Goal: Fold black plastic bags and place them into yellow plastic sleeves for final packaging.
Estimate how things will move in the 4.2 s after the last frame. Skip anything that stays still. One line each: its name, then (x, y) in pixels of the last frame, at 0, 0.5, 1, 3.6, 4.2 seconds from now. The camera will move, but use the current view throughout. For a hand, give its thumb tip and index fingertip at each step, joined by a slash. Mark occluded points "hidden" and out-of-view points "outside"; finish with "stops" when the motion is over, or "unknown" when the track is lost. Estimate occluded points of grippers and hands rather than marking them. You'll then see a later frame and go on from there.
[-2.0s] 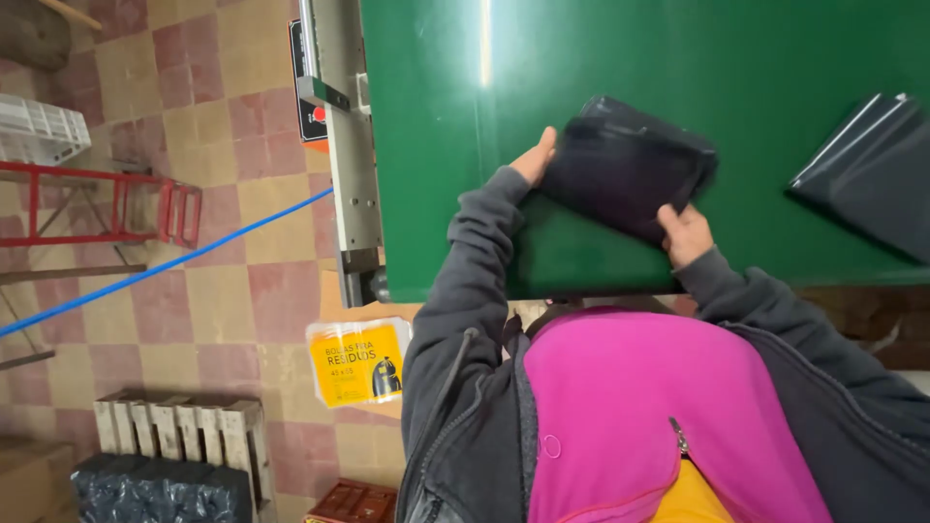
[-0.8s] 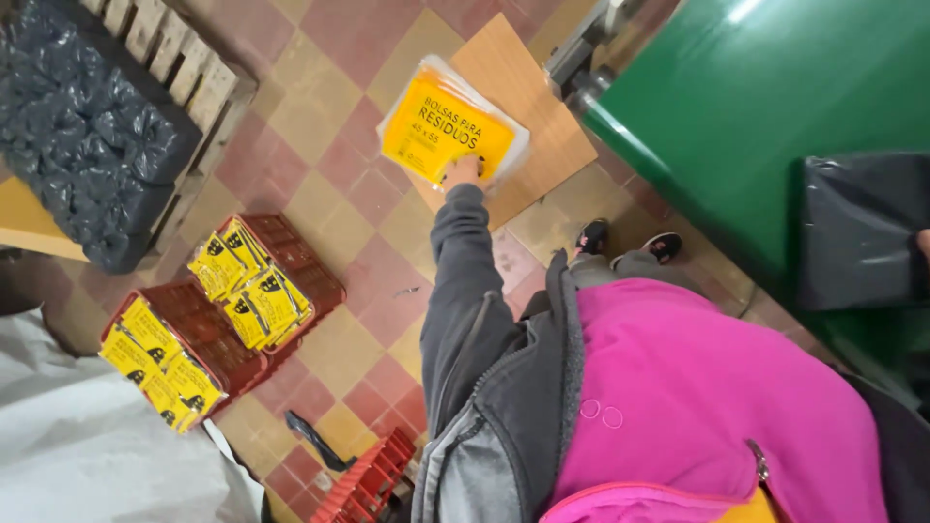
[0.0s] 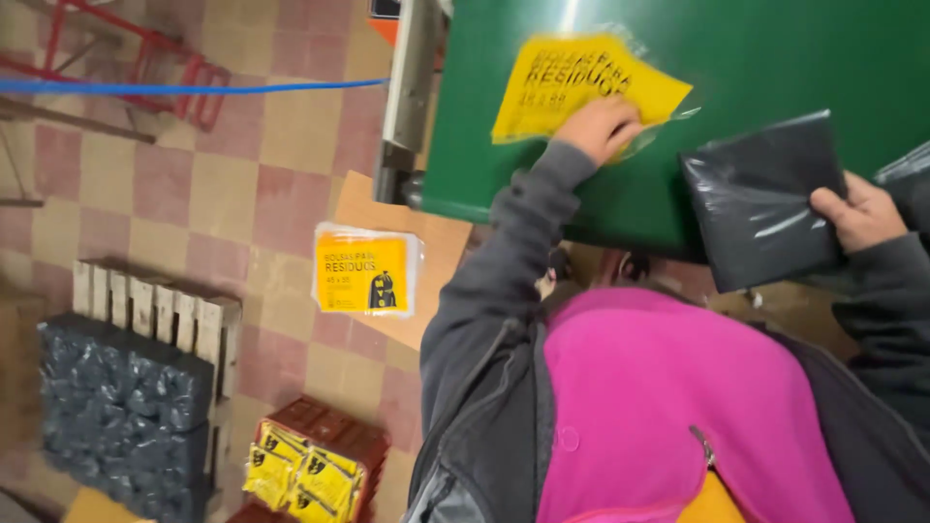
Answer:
folded black plastic bags: (766, 200) (732, 180) (660, 203) hidden hidden
folded black plastic bags: (910, 186) (910, 186) (910, 186) outside outside
yellow printed plastic sleeve: (584, 90) (612, 66) (633, 68) (661, 132) (661, 132)
yellow printed plastic sleeve: (366, 272) (366, 272) (366, 272) (707, 82) (887, 88)
left hand: (639, 132)/(633, 127) (656, 117)/(645, 112) (682, 119)/(677, 115) (745, 148)/(758, 141) (860, 160)/(855, 150)
right hand: (813, 197)/(806, 173) (766, 184)/(765, 161) (678, 192)/(692, 170) outside outside

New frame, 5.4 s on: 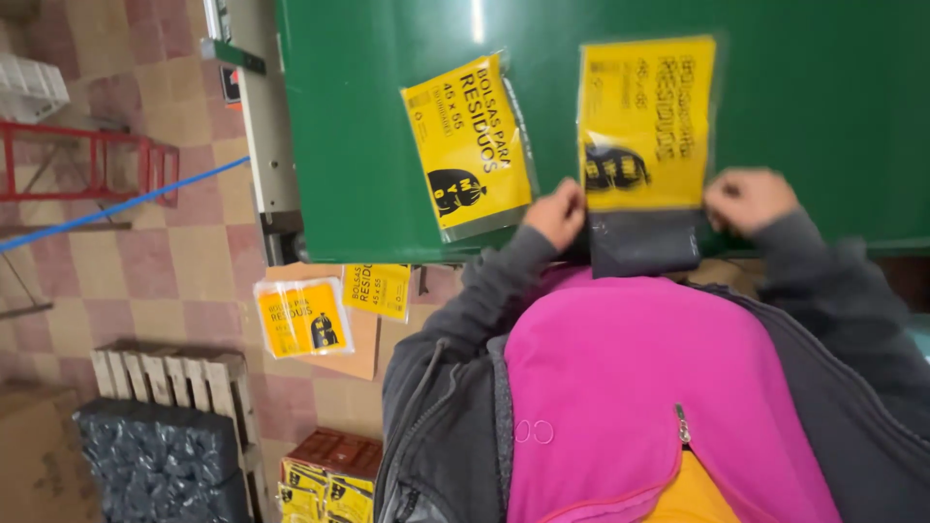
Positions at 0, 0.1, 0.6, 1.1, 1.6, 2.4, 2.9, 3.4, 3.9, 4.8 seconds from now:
folded black plastic bags: (645, 218) (651, 237) hidden hidden hidden hidden hidden hidden hidden hidden
yellow printed plastic sleeve: (468, 148) (468, 148) (468, 148) (468, 148) (460, 138) (544, 292) outside (790, 500) (815, 509) (852, 513)
yellow printed plastic sleeve: (645, 125) (654, 171) (526, 72) (466, 142) (472, 132) (556, 266) (734, 505) (775, 465) (800, 410) (831, 403)
left hand: (582, 205)/(578, 199) (588, 254)/(587, 247) (424, 139)/(411, 123) (459, 163)/(438, 130) (504, 159)/(470, 96) (570, 324)/(591, 244) (758, 492)/(777, 478) (836, 427)/(822, 422) (894, 378)/(879, 366) (927, 368)/(906, 352)
right hand: (709, 195)/(710, 205) (715, 244)/(716, 252) (674, 33)/(670, 63) (537, 197)/(544, 196) (538, 191)/(552, 185) (583, 327)/(580, 318) outside outside outside outside

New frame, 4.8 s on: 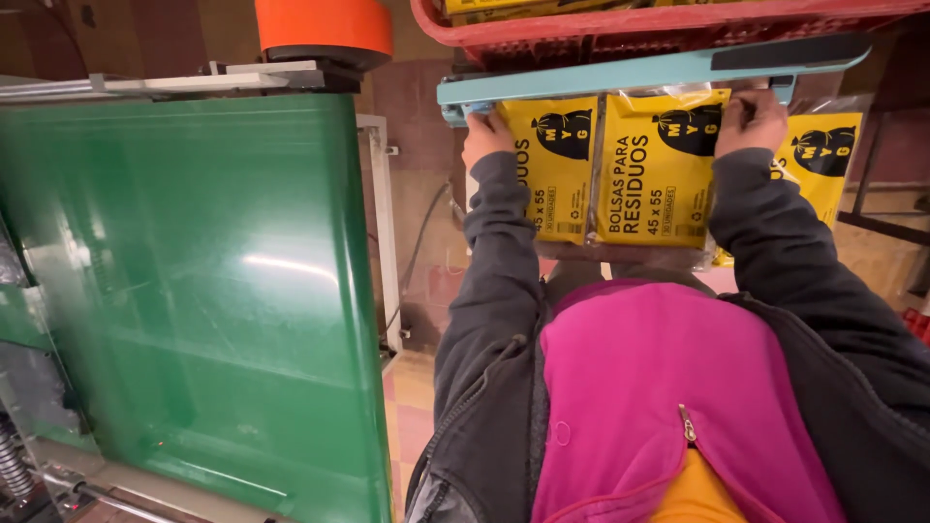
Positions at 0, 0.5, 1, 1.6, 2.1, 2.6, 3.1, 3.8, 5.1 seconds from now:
yellow printed plastic sleeve: (658, 169) (671, 182) (670, 181) (651, 181) (651, 181) (651, 181) (651, 181) (651, 181) (759, 202)
yellow printed plastic sleeve: (549, 167) (548, 171) (548, 171) (545, 176) (544, 179) (544, 179) (550, 172) (554, 171) (491, 228)
light blue heat sealer arm: (654, 70) (656, 84) (635, 88) (616, 92) (614, 95) (613, 93) (614, 88) (619, 88) (631, 85)
left hand: (494, 112)/(487, 121) (677, 185)/(668, 128) (674, 169)/(678, 120) (588, 215)/(545, 173) (563, 249)/(531, 216) (527, 216)/(503, 207) (533, 173)/(485, 170) (534, 169)/(494, 163) (437, 239)/(426, 221)
right hand: (739, 103)/(741, 95) (704, 68)/(713, 62) (685, 76)/(693, 72) (678, 87)/(677, 77) (680, 89)/(678, 80) (676, 85)/(678, 80) (682, 82)/(680, 73) (681, 80)/(691, 75) (796, 205)/(796, 177)

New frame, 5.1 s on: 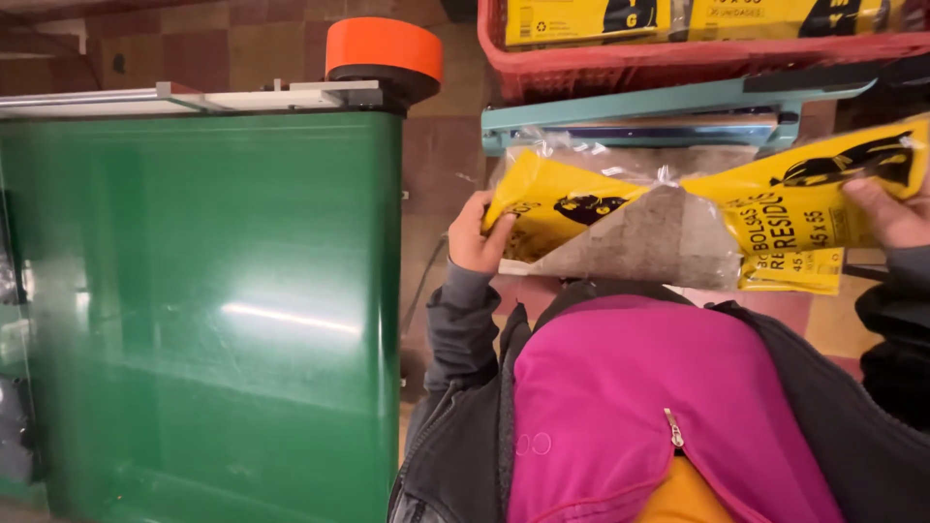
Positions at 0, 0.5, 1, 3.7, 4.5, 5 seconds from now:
yellow printed plastic sleeve: (806, 189) (786, 71) outside hidden hidden hidden
yellow printed plastic sleeve: (564, 200) (544, 12) hidden hidden hidden hidden
black plastic bags: hidden hidden hidden hidden (303, 242) (255, 252)
left hand: (508, 212)/(501, 194) (491, 34)/(481, 6) unknown

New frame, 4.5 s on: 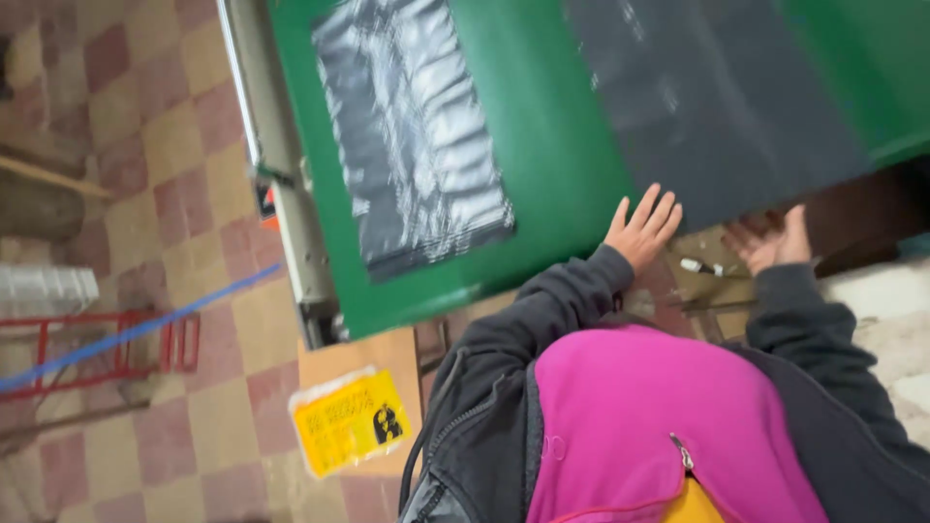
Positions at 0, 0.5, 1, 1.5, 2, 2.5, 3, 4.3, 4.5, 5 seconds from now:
black plastic bags: (712, 102) (691, 59) (661, 110) (670, 109) (697, 103) (704, 117) (750, 140) (681, 129) stops
black plastic bags: (413, 134) (413, 134) (413, 134) (413, 134) (413, 134) (413, 134) (413, 134) (432, 169) (441, 169) (492, 166)
left hand: (658, 233)/(678, 204) (698, 133)/(690, 132) (584, 122)/(579, 125) (577, 103)/(568, 114) (629, 82)/(618, 53) (656, 192)/(639, 129) (709, 148)/(698, 142) (487, 225)/(445, 196) (497, 253)/(459, 213) (424, 279)/(417, 264)
right hand: (807, 203)/(766, 196) (860, 149)/(844, 139) (664, 18)/outside (724, 10)/(726, 2) (731, 116)/(748, 93) (706, 144)/(724, 94) (695, 219)/(703, 203) (535, 175)/(529, 184) (501, 157)/(512, 188) (590, 200)/(589, 195)

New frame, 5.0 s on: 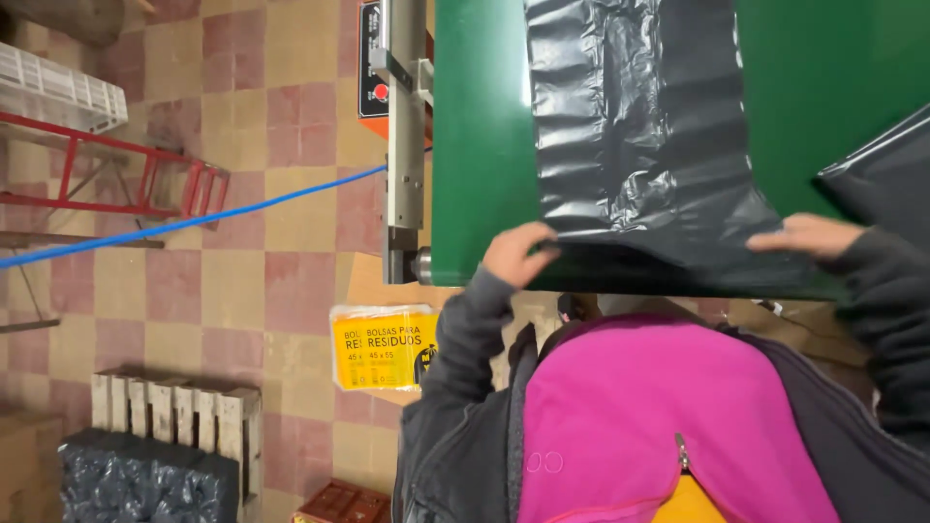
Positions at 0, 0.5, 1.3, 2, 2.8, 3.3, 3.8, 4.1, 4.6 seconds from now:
yellow printed plastic sleeve: (395, 350) (395, 350) (395, 350) (395, 350) (395, 350) (395, 350) (403, 352) (401, 356) (629, 142)
black plastic bags: (647, 145) (633, 95) (633, 129) (640, 151) (702, 188) (706, 186) (679, 204) (687, 215) (756, 250)
left hand: (551, 257)/(551, 239) (542, 116)/(534, 117) (530, 118)/(526, 125) (560, 219)/(558, 177) (648, 165)/(627, 167) (675, 175)/(659, 161) (453, 363)/(443, 361) (436, 342)/(431, 345) (637, 189)/(628, 180)
right hand: (757, 229)/(749, 220) outside (718, 127)/(702, 109) (588, 213)/(599, 148) (743, 210)/(731, 224) (704, 173)/(709, 130) (675, 210)/(677, 200) (693, 214)/(691, 208) (800, 230)/(784, 214)

